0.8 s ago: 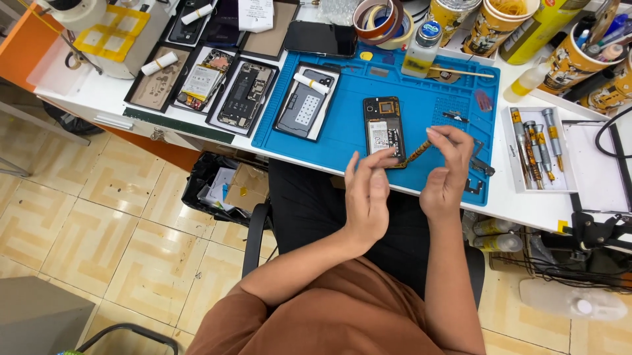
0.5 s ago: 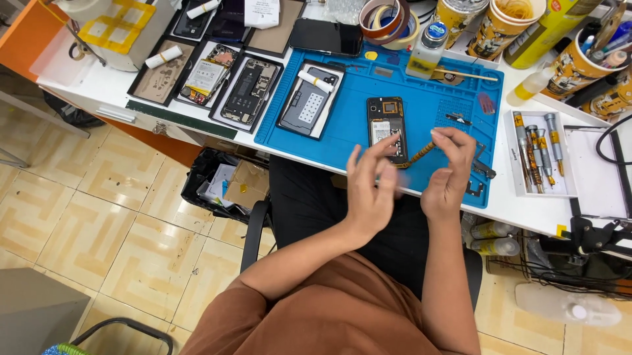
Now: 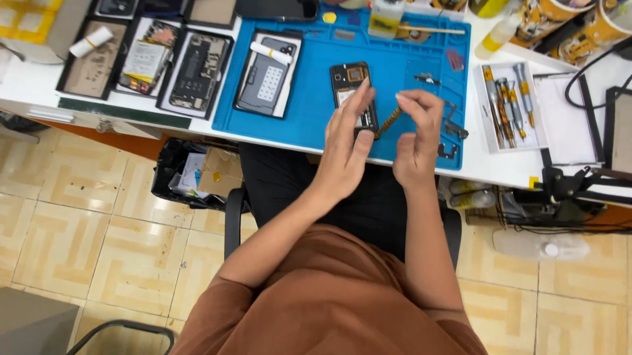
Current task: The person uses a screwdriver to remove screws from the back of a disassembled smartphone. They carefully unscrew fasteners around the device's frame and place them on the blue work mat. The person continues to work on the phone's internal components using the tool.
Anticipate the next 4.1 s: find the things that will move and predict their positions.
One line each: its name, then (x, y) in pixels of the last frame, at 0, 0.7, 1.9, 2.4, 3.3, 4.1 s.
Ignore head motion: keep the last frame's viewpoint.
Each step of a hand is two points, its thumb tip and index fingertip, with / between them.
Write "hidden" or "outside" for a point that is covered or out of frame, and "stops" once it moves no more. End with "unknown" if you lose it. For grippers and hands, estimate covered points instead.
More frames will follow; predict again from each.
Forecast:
yellow and silver precision screwdriver: (392, 117) (424, 105) (436, 105) (423, 107) (378, 114) (371, 116)
left hand: (366, 131)/(367, 87) (379, 135)/(380, 129) (376, 127)/(382, 126) (356, 105)/(357, 106) (255, 76)/(252, 75) (396, 129)/(395, 107)
right hand: (409, 134)/(398, 93) (407, 108)/(451, 80) (417, 107)/(468, 83) (404, 111)/(448, 83) (368, 125)/(385, 97) (389, 130)/(379, 103)

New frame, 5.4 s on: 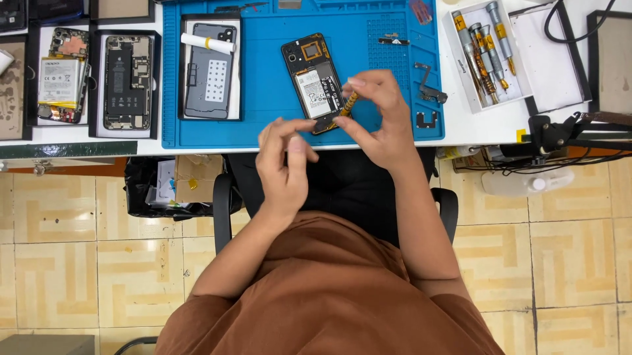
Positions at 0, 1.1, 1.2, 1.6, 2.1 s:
yellow and silver precision screwdriver: (349, 104) (369, 86) (356, 92) (342, 102) (343, 103)
left hand: (304, 137)/(313, 121) (311, 111)/(306, 109) (268, 98)/(264, 96) (197, 87)/(193, 90) (259, 113)/(260, 107)
right hand: (340, 114)/(351, 82) (354, 97)/(385, 58) (342, 105)/(366, 65) (330, 116)/(345, 82) (331, 116)/(348, 82)

